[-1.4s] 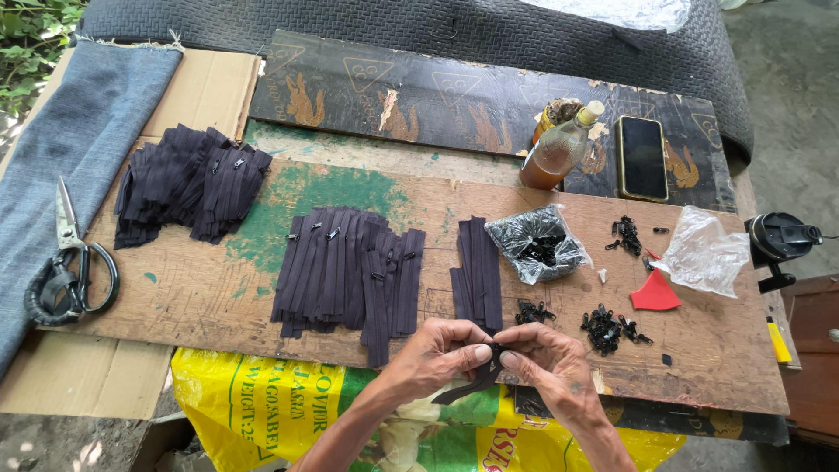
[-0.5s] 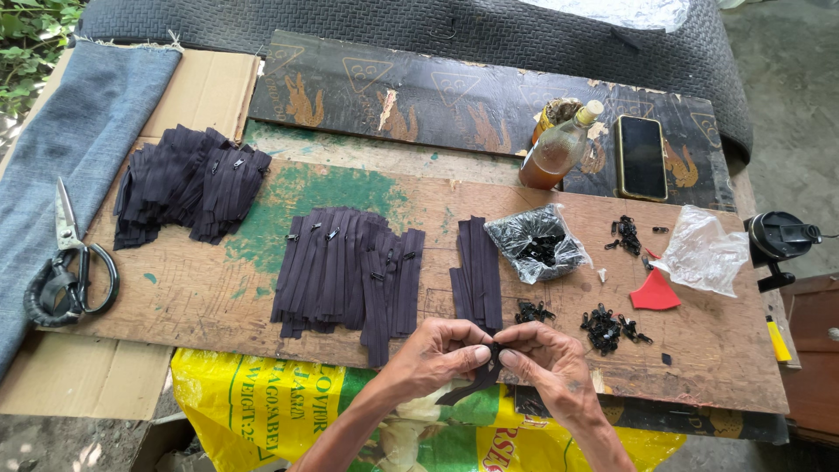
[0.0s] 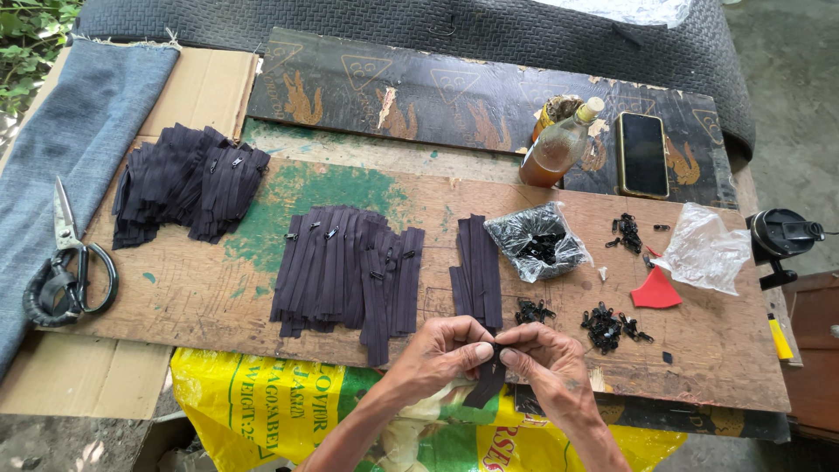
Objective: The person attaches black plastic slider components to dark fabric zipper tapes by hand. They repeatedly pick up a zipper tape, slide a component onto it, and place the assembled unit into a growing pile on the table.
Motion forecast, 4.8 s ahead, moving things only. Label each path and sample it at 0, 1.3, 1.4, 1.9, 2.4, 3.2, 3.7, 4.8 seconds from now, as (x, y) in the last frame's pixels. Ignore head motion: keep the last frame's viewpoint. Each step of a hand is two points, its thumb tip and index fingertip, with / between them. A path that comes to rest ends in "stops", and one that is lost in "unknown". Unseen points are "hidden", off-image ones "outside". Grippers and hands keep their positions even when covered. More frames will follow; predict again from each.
black plastic zipper slider: (497, 351) (499, 350) (499, 350) (504, 347) (501, 350) (488, 350) (496, 359) (510, 335)
left hand: (489, 348)/(491, 351) (494, 347)/(494, 350) (495, 347)/(493, 350) (497, 344)/(496, 347) (495, 344)/(492, 349) (486, 328)/(485, 340) (490, 332)/(486, 346) (509, 345)/(503, 295)
right hand: (504, 357)/(502, 341) (507, 354)/(508, 344) (506, 353)/(508, 346) (513, 352)/(523, 341) (508, 349)/(510, 348) (505, 350)/(501, 338) (508, 360)/(499, 356) (520, 332)/(524, 327)

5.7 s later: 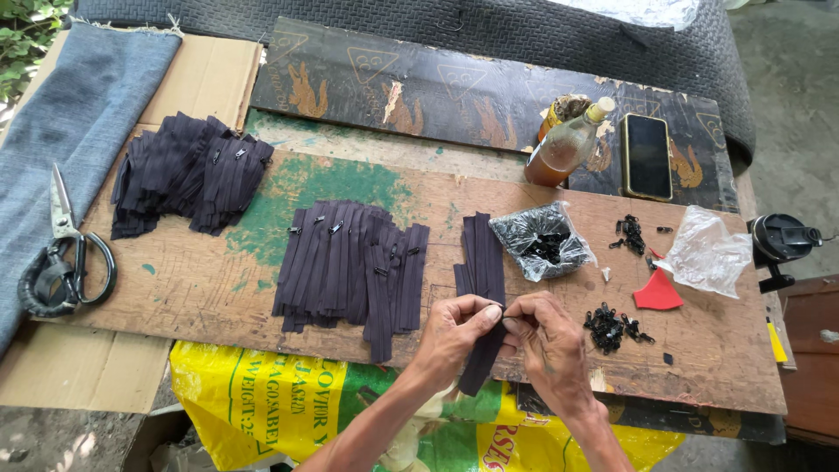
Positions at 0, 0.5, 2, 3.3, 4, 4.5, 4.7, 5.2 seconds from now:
dark fabric zipper tape: (484, 353) (488, 351) (503, 357) (511, 369) (496, 358) (488, 369) (470, 372) (474, 366)
left hand: (494, 304)/(504, 315) (484, 296)/(490, 308) (504, 326)/(513, 323) (478, 348)/(472, 336) (502, 323)/(501, 320) (496, 355)/(494, 346) (474, 352)/(475, 348) (481, 339)/(485, 340)
right hand: (510, 321)/(510, 317) (504, 339)/(494, 329) (518, 313)/(517, 311) (522, 334)/(530, 307) (511, 330)/(509, 326) (504, 331)/(497, 329) (555, 318)/(550, 309) (550, 318)/(537, 305)

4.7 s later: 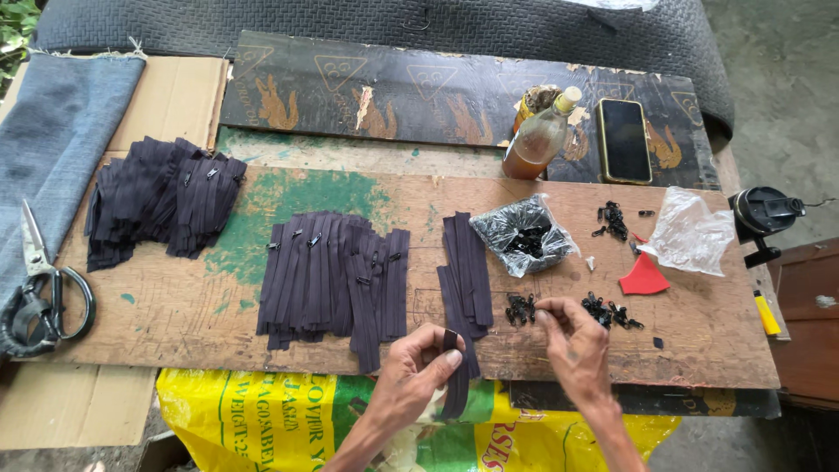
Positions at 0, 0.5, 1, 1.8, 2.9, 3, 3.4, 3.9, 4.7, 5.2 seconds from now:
dark fabric zipper tape: (458, 378) (461, 371) (459, 373) (465, 374) (476, 372) (480, 373) (476, 383) (475, 384) (474, 361) (474, 371)
black plastic zipper slider: hidden hidden hidden hidden (527, 321) (517, 322) (496, 341) (494, 342) (476, 320) (485, 346)
left hand: (460, 357)/(462, 353) (466, 343)/(471, 344) (465, 344)/(469, 345) (469, 345)/(465, 355) (480, 342)/(485, 342) (483, 346)/(488, 343) (486, 346)/(491, 353) (486, 348)/(488, 356) (472, 329)/(477, 335) (476, 339)/(479, 347)
right hand: (542, 316)/(537, 307) (537, 316)/(523, 305) (542, 321)/(534, 315) (512, 318)/(506, 313) (538, 321)/(530, 314) (527, 322)/(519, 315) (510, 340)/(504, 328) (505, 343)/(498, 332) (492, 336)/(486, 309) (497, 350)/(496, 313)

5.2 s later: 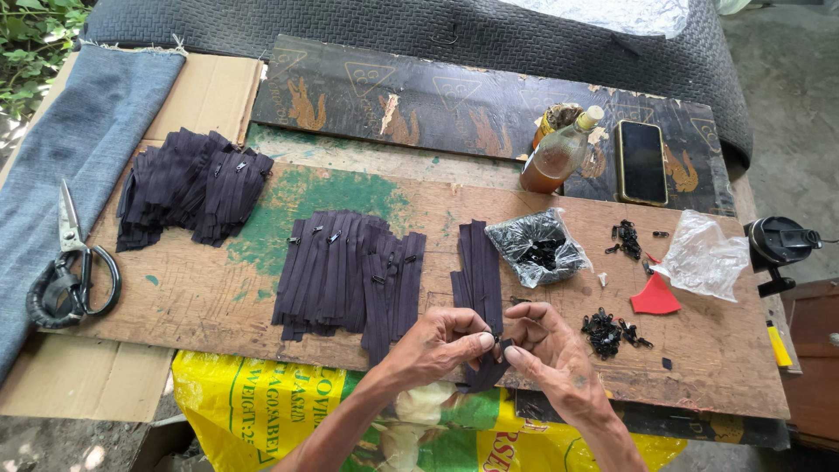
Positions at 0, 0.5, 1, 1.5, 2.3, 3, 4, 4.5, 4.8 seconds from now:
dark fabric zipper tape: (486, 371) (488, 374) (488, 374) (490, 375) (490, 374) (493, 376) (498, 375) stops
right hand: (510, 352)/(510, 316) (510, 359)/(509, 320) (511, 359)/(508, 321) (510, 359)/(507, 320) (509, 358)/(509, 355) (514, 354)/(509, 334) (514, 353)/(509, 335) (515, 352)/(517, 331) (514, 350)/(517, 343)

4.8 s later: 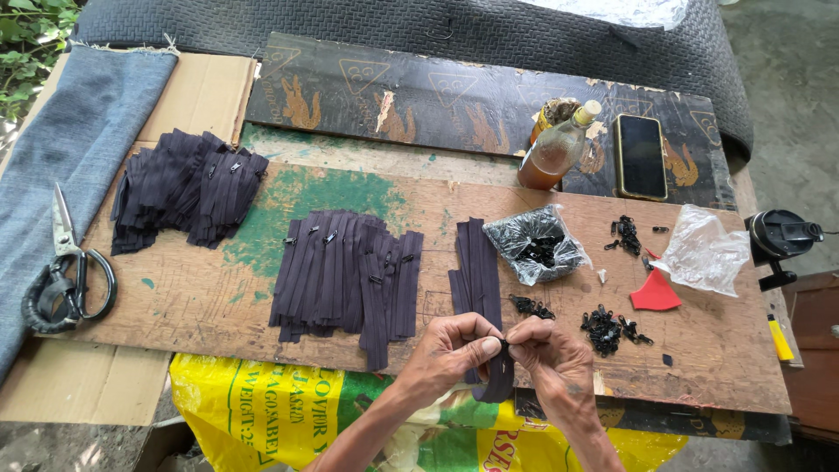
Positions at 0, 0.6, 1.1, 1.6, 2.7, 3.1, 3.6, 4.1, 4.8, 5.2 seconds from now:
dark fabric zipper tape: (499, 375) (496, 369) (488, 365) (455, 345) (395, 325) stops
dark fabric zipper tape: (461, 305) (461, 305) (461, 305) (461, 305) (444, 294) (497, 330) (500, 362) (496, 366) (487, 361) (471, 361)
black plastic zipper slider: (505, 346) (505, 338) (493, 346) hidden (394, 283) stops
left hand: (497, 344)/(501, 346) (496, 335)/(497, 336) (490, 324)/(488, 337) (452, 295)/(452, 306) (454, 321)/(449, 326) (485, 356)/(484, 345) (502, 347)/(501, 342) (496, 329)/(496, 331) (490, 345)/(487, 341) (476, 336)/(476, 341)
right hand: (511, 349)/(513, 343) (522, 343)/(524, 327) (504, 349)/(502, 335) (496, 346)/(492, 328) (503, 337)/(483, 318) (494, 348)/(495, 334) (511, 339)/(505, 333) (508, 339)/(505, 334) (520, 329)/(511, 324) (539, 314)/(533, 309)

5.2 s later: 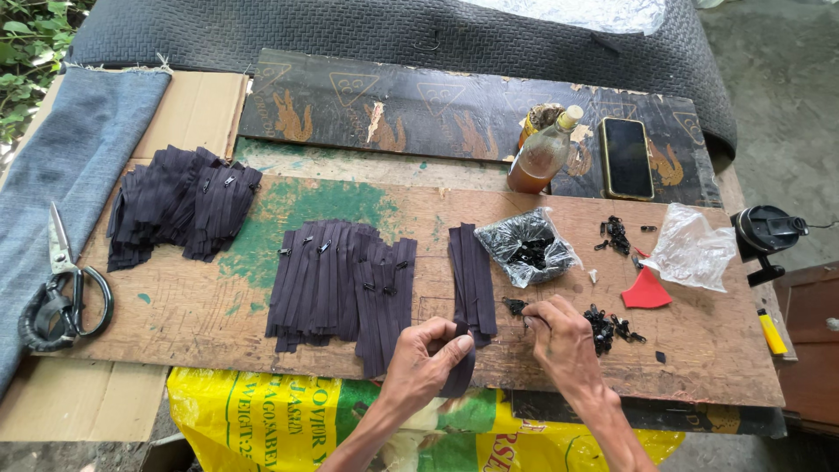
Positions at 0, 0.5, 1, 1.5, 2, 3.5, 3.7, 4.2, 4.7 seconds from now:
dark fabric zipper tape: (461, 366) (464, 366) (463, 367) (463, 371) (466, 373) (480, 391) (479, 391) (478, 365) (486, 378)
black plastic zipper slider: hidden hidden hidden (526, 320) (520, 325) (495, 348) (494, 349) (482, 327) (490, 353)
left hand: (469, 341)/(469, 346) (474, 343)/(472, 348) (472, 344)/(472, 349) (471, 344)/(466, 353) (473, 346)/(473, 354) (489, 353)/(491, 363) (488, 353)/(490, 363) (476, 335)/(482, 343) (480, 348)/(483, 356)
right hand: (532, 318)/(526, 313) (525, 320)/(512, 314) (523, 325)/(522, 317) (532, 329)/(530, 324) (536, 329)/(521, 319) (509, 350)/(502, 341) (503, 354)/(499, 346) (507, 338)/(494, 318) (503, 361)/(501, 324)

